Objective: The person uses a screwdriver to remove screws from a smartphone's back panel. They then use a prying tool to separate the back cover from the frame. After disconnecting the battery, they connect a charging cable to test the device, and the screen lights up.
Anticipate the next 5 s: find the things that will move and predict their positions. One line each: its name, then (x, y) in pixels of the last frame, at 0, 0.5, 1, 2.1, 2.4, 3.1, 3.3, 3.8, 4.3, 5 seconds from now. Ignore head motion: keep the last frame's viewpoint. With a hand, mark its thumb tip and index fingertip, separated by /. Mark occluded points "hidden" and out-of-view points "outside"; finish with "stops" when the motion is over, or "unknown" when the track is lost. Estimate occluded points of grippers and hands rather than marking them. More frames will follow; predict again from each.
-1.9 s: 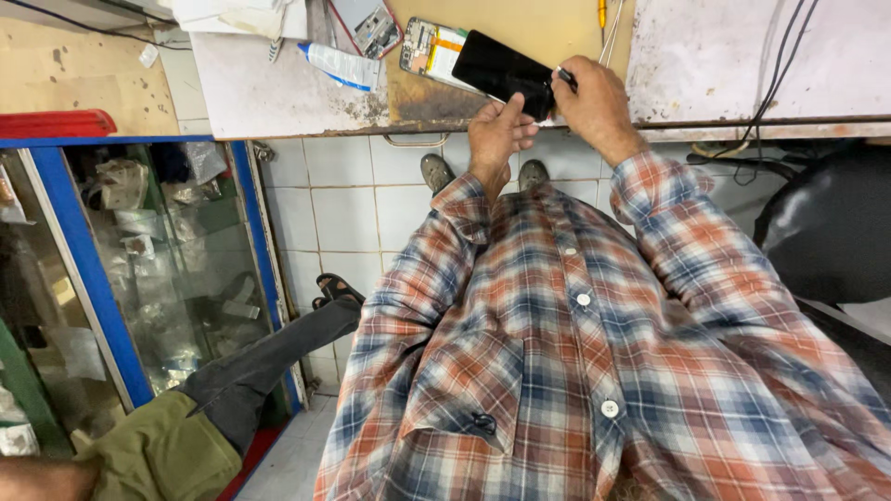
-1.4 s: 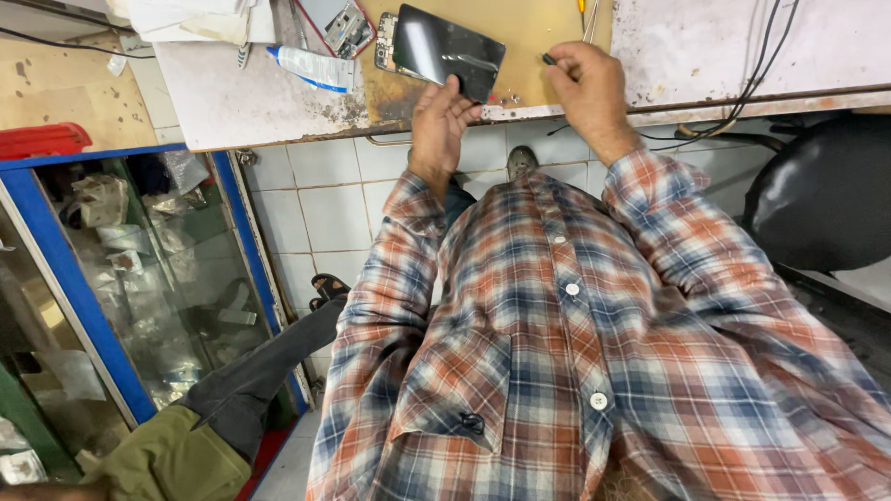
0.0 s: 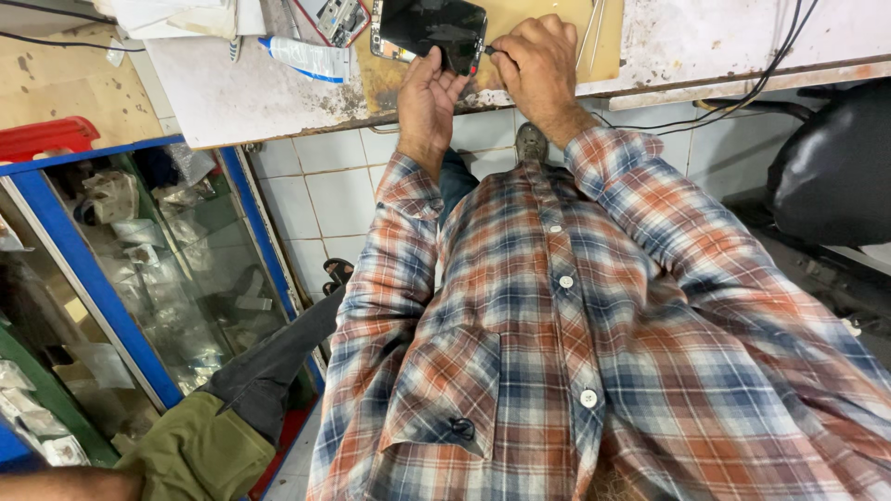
smartphone display panel: (433, 28) (431, 29) (430, 28) (428, 54) (417, 63) (409, 102) (416, 88) (444, 48) (457, 46) (472, 28)
open phone chassis with battery: (394, 46) (394, 46) (394, 46) (394, 46) (394, 46) (394, 46) (394, 46) (394, 46) (411, 47) (421, 71)
black charging cable: (491, 50) (488, 52) (484, 49) (537, 128) stops
left hand: (431, 51)/(441, 45) (431, 51)/(441, 46) (435, 48)/(441, 49) (493, 68)/(500, 73) (494, 70)/(500, 76) (526, 111)/(500, 50) (471, 90)/(410, 42) (519, 102)/(494, 41) (424, 79)/(416, 3) (449, 105)/(413, 52)
right hand: (498, 55)/(499, 50) (495, 56)/(496, 49) (489, 53)/(490, 45) (551, 57)/outside (507, 97)/outside (542, 96)/(564, 8) (532, 91)/outside (526, 82)/outside (546, 84)/outside (562, 51)/outside

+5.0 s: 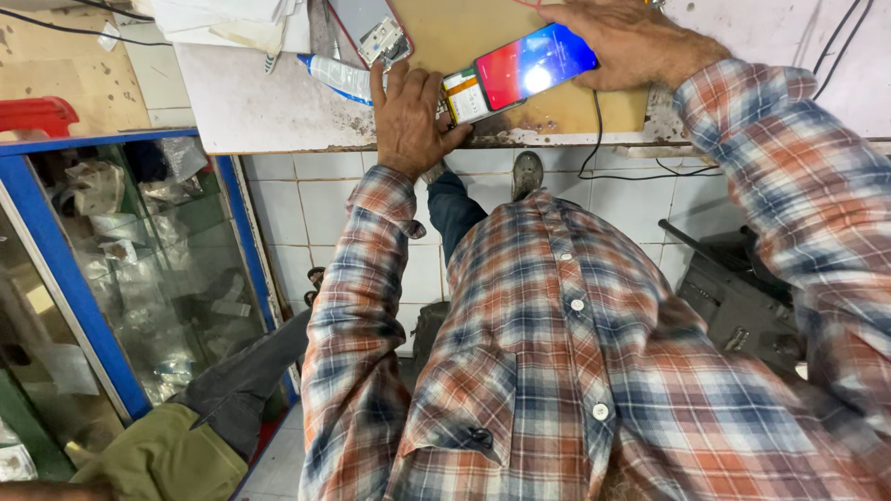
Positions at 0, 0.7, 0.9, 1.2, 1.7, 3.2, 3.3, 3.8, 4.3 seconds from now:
smartphone display panel: (537, 64) (455, 223) (507, 192) (515, 190) (515, 190) (519, 103) (533, 60) (574, 50) (574, 50)
open phone chassis with battery: (466, 96) (395, 282) (395, 282) (395, 282) (395, 282) (479, 106) (476, 75) (502, 87) (502, 87)
left hand: (465, 127)/(435, 75) (363, 208)/(317, 188) (303, 219)/(251, 211) (378, 209)/(356, 186) (468, 211)/(458, 183) (486, 149)/(461, 97) (496, 106)/(452, 43) (532, 96)/(503, 23) (513, 97)/(489, 38)
right hand: (576, 86)/(537, 9) (561, 134)/(578, 101) (566, 101)/(587, 79) (603, 103)/(613, 101) (566, 110)/(587, 78) (542, 132)/(549, 103) (553, 103)/(558, 70) (561, 120)/(563, 66) (552, 119)/(557, 62)

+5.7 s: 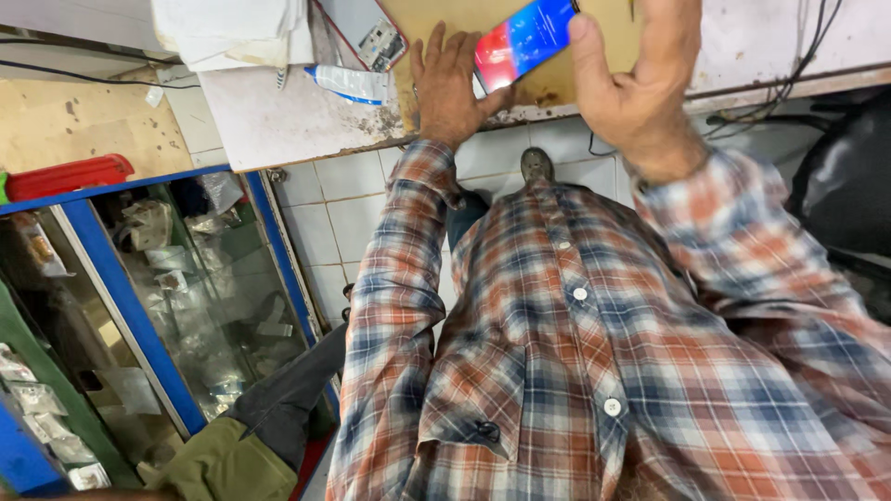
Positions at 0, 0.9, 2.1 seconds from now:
left hand: (503, 92)/(477, 34) (316, 122)/(332, 120) (325, 120)/(334, 114)
right hand: (570, 51)/(586, 7) (535, 97)/(557, 52) (536, 101)/(559, 56)

